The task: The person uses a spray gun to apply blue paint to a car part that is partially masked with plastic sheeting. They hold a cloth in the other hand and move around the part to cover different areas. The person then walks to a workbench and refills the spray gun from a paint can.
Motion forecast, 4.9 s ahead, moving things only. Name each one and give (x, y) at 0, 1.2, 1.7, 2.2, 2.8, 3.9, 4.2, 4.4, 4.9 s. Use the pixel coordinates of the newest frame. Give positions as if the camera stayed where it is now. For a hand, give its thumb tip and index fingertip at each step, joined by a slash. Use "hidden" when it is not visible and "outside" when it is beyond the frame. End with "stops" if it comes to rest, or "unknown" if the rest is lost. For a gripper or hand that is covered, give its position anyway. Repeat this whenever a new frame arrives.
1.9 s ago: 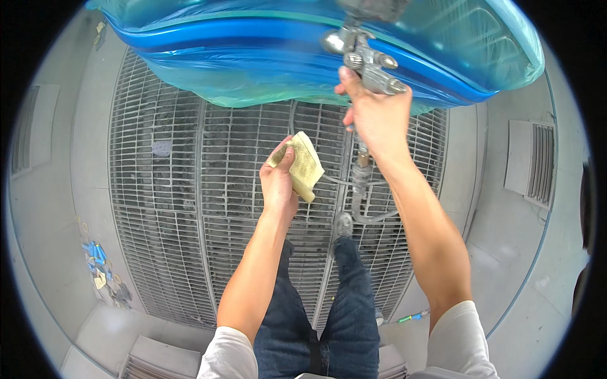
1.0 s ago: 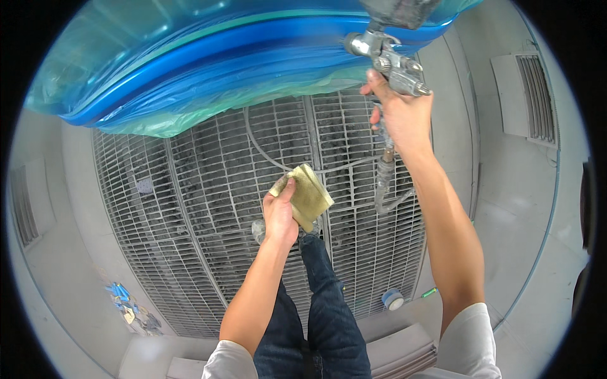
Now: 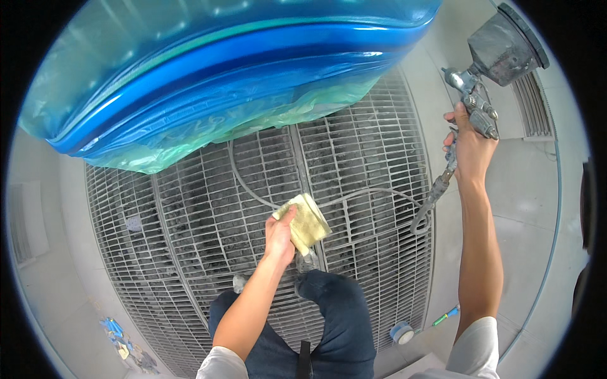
metal spray gun with gray cup: (472, 85) (207, 134) (407, 113) (452, 109) (225, 136) (375, 138) (312, 137) (249, 150) (105, 124)
folded yellow cloth: (306, 223) (253, 195) (270, 196) (272, 196) (238, 186) (223, 200) (229, 232) (222, 262) (159, 259)
gray air hose: (356, 193) (277, 252) (322, 227) (330, 213) (255, 247) (278, 223) (242, 229) (210, 239) (122, 239)
left hand: (293, 206)/(297, 206) (239, 183)/(245, 177) (259, 182)/(264, 179) (261, 183)/(267, 179) (219, 177)/(227, 172) (208, 192)/(215, 186) (213, 225)/(221, 221) (204, 253)/(213, 249) (144, 249)/(153, 245)
right hand: (456, 104)/(453, 107) (209, 155)/(211, 149) (387, 122)/(387, 117) (432, 111)/(429, 111) (220, 157)/(226, 150) (352, 145)/(353, 140) (295, 158)/(298, 156) (239, 175)/(244, 171) (99, 153)/(119, 143)

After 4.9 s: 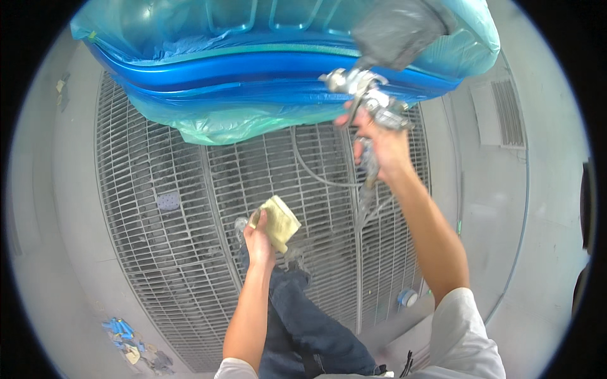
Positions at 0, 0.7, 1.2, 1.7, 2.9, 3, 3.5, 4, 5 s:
metal spray gun with gray cup: (365, 87) (439, 86) (354, 69) (169, 75) (367, 145) (322, 148) (160, 142) (322, 140) (144, 146)
folded yellow cloth: (280, 222) (225, 240) (172, 247) (144, 252) (194, 204) (192, 196) (183, 180) (181, 181) (179, 184)
gray air hose: (337, 184) (349, 177) (282, 184) (163, 199) (253, 245) (236, 238) (169, 239) (221, 228) (145, 237)
left hand: (261, 213)/(266, 209) (211, 224)/(217, 224) (161, 230)/(168, 229) (133, 238)/(141, 237) (188, 192)/(193, 191) (187, 182)/(193, 182) (177, 168)/(183, 165) (175, 169)/(180, 167) (171, 172)/(178, 171)
right hand: (365, 107)/(354, 105) (427, 97)/(427, 102) (333, 91)/(338, 99) (156, 109)/(171, 112) (341, 153)/(347, 154) (302, 158)/(310, 156) (159, 161)/(164, 155) (304, 141)/(309, 139) (139, 163)/(145, 152)

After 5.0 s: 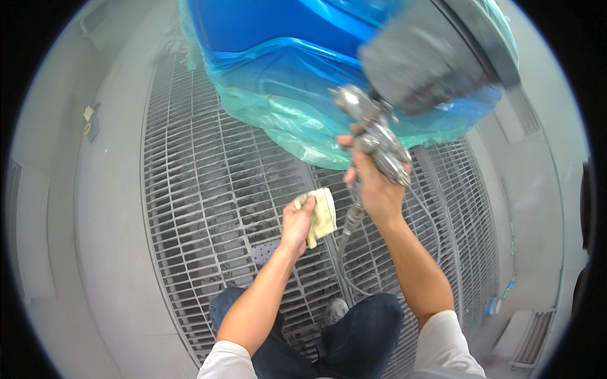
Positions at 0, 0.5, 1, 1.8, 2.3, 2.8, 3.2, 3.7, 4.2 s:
metal spray gun with gray cup: (376, 116) (407, 29) (423, 13) (456, 67) outside outside outside outside (179, 18)
folded yellow cloth: (322, 214) (264, 288) (150, 200) (161, 192) (196, 168) (187, 150) (187, 147) (189, 140) (187, 142)
gray air hose: (345, 280) (345, 318) (147, 241) (169, 226) (135, 190) (103, 157) (106, 167) (142, 200) (117, 173)
left hand: (311, 199)/(317, 198) (243, 268)/(251, 268) (142, 171)/(154, 179) (166, 172)/(173, 178) (201, 148)/(207, 154) (191, 131)/(198, 137) (191, 128)/(198, 132) (189, 118)/(199, 122) (187, 120)/(198, 125)
right hand: (359, 142)/(355, 133) (409, 53)/(396, 65) (391, 18)/(392, 34) (415, 69)/(416, 90) outside (151, 16)/(162, 20) (155, 8)/(169, 10) outside (170, 43)/(181, 49)

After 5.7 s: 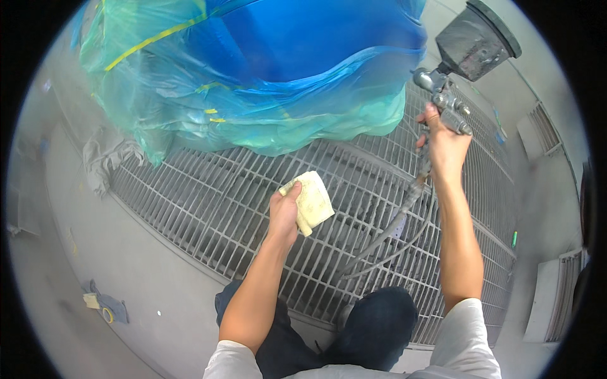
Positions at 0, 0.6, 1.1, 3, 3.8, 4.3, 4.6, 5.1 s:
metal spray gun with gray cup: (441, 85) (304, 108) (437, 107) (466, 84) (457, 53) outside (247, 78) (318, 112)
folded yellow cloth: (313, 201) (302, 204) (303, 205) (304, 219) (323, 207) (313, 191) (322, 190) (310, 197)
gray air hose: (365, 254) (310, 278) (323, 257) (416, 225) (375, 244) (318, 230) (324, 239) (327, 287)
left hand: (297, 182)/(304, 182) (287, 185)/(298, 185) (288, 186)/(297, 188) (297, 201)/(300, 203) (317, 190)/(325, 194) (301, 174)/(312, 175) (312, 177)/(319, 183) (308, 197)/(305, 201)
right hand: (427, 103)/(424, 108) (297, 137)/(301, 141) (414, 124)/(412, 124) (462, 93)/(449, 91) (443, 71)/(437, 73) outside (297, 108)/(286, 82) (319, 146)/(324, 143)

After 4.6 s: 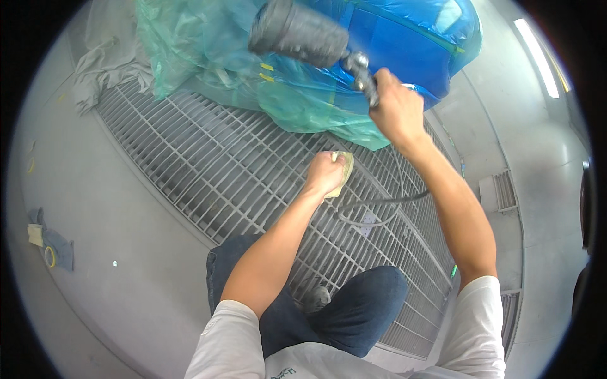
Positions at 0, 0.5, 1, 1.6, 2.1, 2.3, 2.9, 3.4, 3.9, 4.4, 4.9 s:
metal spray gun with gray cup: (353, 63) (382, 112) (466, 175) (508, 126) (496, 94) (482, 93) (464, 79) (460, 64) (460, 65) (449, 55) (447, 41)
folded yellow cloth: (343, 171) (328, 173) (334, 190) (501, 211) (449, 226) (442, 189) (463, 151) (464, 128) (474, 139) (472, 119) (469, 105)
gray air hose: (358, 204) (346, 248) (380, 197) (510, 181) (493, 182) (492, 175) (477, 134) (471, 118) (477, 119) (473, 103) (466, 88)
left hand: (341, 157)/(341, 165) (329, 173)/(321, 177) (335, 184)/(331, 181) (503, 190)/(492, 197) (449, 217)/(442, 217) (444, 192)/(441, 188) (456, 142)/(452, 137) (464, 127)/(460, 123) (471, 133)/(466, 132) (470, 115)/(467, 115) (466, 100)/(463, 101)
right hand: (375, 103)/(383, 84) (374, 135)/(373, 134) (457, 173)/(449, 172) (509, 130)/(504, 132) (496, 103)/(494, 108) (486, 100)/(484, 105) (465, 83)/(462, 86) (459, 67)/(458, 69) (460, 69)/(458, 71) (451, 60)/(449, 61) (446, 45)/(445, 47)

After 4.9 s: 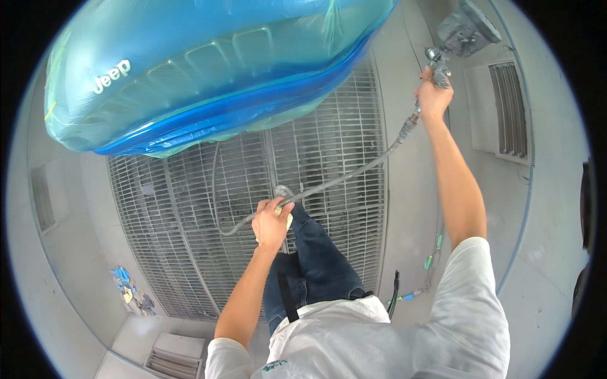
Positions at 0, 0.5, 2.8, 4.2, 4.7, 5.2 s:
metal spray gun with gray cup: (440, 60) (444, 48) hidden hidden hidden hidden
folded yellow cloth: (287, 221) (342, 234) (432, 186) outside outside outside
gray air hose: (318, 189) (356, 202) (518, 107) hidden hidden hidden
left hand: (291, 206)/(281, 200) (337, 223)/(327, 221) (426, 161)/(414, 170) outside outside outside

